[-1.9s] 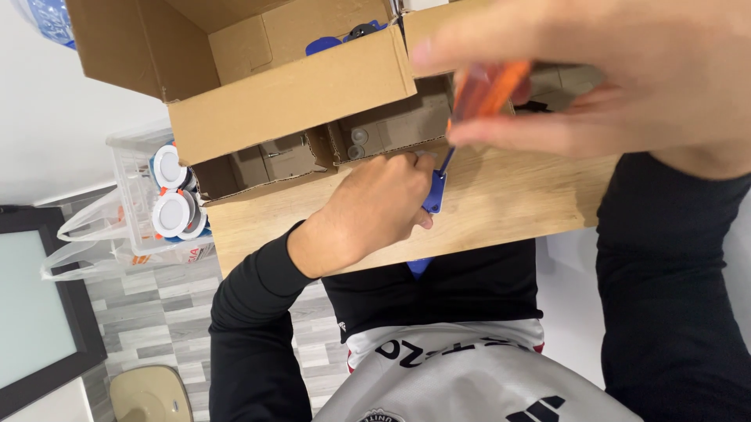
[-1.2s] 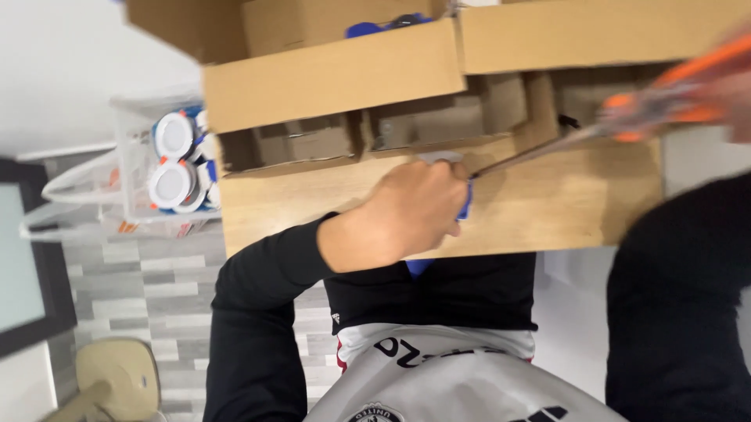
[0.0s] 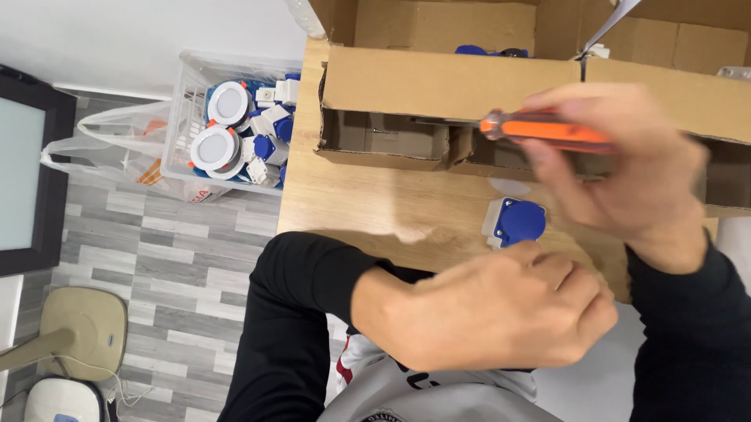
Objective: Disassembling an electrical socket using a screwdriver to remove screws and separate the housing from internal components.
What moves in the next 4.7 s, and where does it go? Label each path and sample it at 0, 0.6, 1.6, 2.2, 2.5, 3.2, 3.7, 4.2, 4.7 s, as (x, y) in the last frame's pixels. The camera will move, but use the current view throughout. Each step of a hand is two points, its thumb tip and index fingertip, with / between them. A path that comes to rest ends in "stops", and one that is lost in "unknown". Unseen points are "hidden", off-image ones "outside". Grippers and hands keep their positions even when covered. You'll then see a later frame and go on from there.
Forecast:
orange-handled screwdriver: (510, 127) (709, 89) (735, 368) (643, 396) (674, 390) (749, 312) (710, 257) (685, 233) (688, 254)
small metal screw: hidden (435, 84) (482, 325) hidden hidden (563, 289) (567, 269) (563, 267) (575, 279)
left hand: (565, 282)/(567, 301) (531, 123)/(529, 34) (476, 324)/(485, 332) (463, 321)/(464, 321) (485, 326)/(486, 325) (530, 264)/(534, 206) (530, 264)/(533, 214) stops
right hand: (536, 140)/(552, 111) (749, 105)/outside outside outside (720, 401)/outside outside (737, 252)/outside (633, 222)/outside (638, 250)/outside

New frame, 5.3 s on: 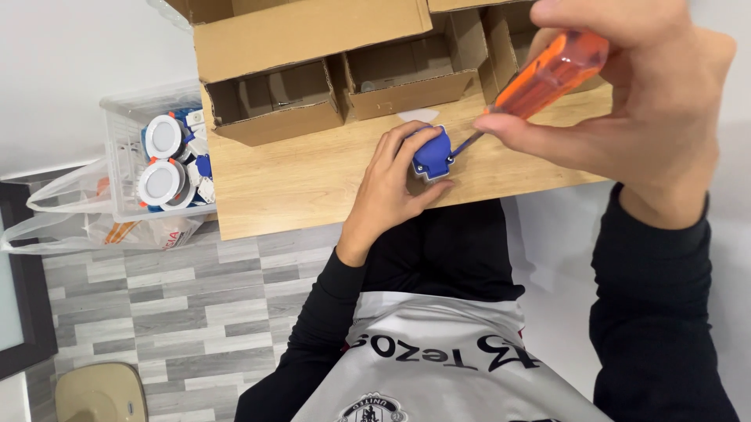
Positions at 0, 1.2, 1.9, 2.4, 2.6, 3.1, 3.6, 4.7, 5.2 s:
small metal screw: (449, 159) (454, 161) (456, 161) (459, 161) (459, 162) (459, 162) (464, 161) stops
right hand: (470, 117)/(553, 14) (452, 118)/(555, 17) (486, 114)/(535, 6) (524, 109)/(544, 12) (520, 115)/outside (455, 113)/(527, 12) (509, 118)/(543, 5) (471, 114)/(525, 26) (536, 116)/(492, 31)

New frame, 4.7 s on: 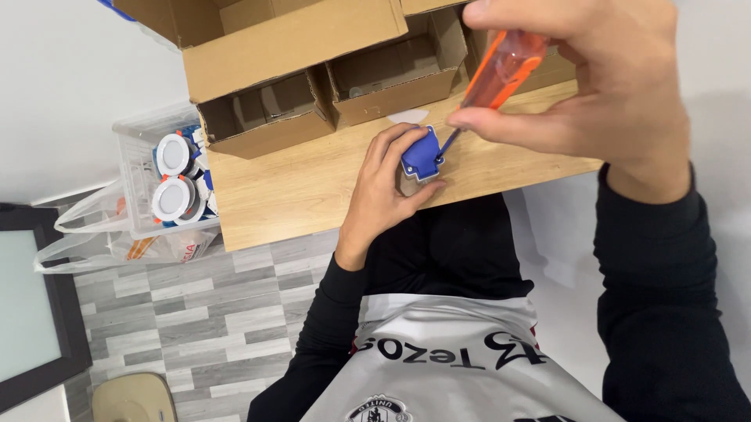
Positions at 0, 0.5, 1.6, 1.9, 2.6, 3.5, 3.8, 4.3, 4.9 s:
orange-handled screwdriver: (488, 89) (485, 94) (581, 69) (559, 108) (474, 129) (477, 123) (462, 122) (470, 124) (470, 124)
blue and white electrical socket: (420, 156) (419, 156) (419, 156) (400, 159) (399, 161) (380, 173) (394, 177) (415, 164) (422, 152)
left hand: (446, 183)/(425, 131) (445, 183)/(424, 131) (434, 180)/(427, 133) (379, 187)/(389, 136) (424, 178)/(394, 127) (402, 189)/(366, 143) (402, 202)/(377, 149) (410, 192)/(412, 155) (423, 185)/(402, 126)
right hand: (442, 112)/(481, 21) (503, 109)/(445, 30) (585, 72)/(627, 30) (604, 99)/(662, 63) (493, 134)/(511, 108) (483, 139)/(493, 116) (483, 135)/(490, 120) (423, 185)/(423, 131) (427, 186)/(427, 118)

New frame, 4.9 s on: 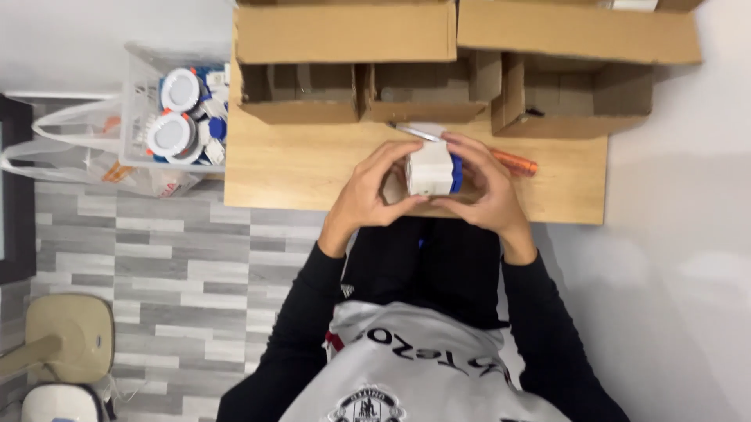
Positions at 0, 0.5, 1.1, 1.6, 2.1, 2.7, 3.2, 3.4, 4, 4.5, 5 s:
left hand: (427, 201)/(424, 143) (429, 207)/(419, 134) (424, 183)/(430, 145) (423, 199)/(428, 160) (426, 200)/(421, 149) (427, 207)/(417, 139) (429, 202)/(430, 158) (424, 198)/(414, 136) (427, 191)/(425, 140) (427, 193)/(424, 137) (427, 196)/(429, 144)
right hand: (430, 201)/(448, 142) (442, 191)/(458, 141) (442, 197)/(453, 144) (446, 188)/(454, 135) (432, 201)/(447, 153) (431, 205)/(449, 144) (435, 189)/(448, 138) (434, 199)/(449, 147) (431, 201)/(447, 142) (425, 207)/(444, 140) (430, 200)/(439, 153)

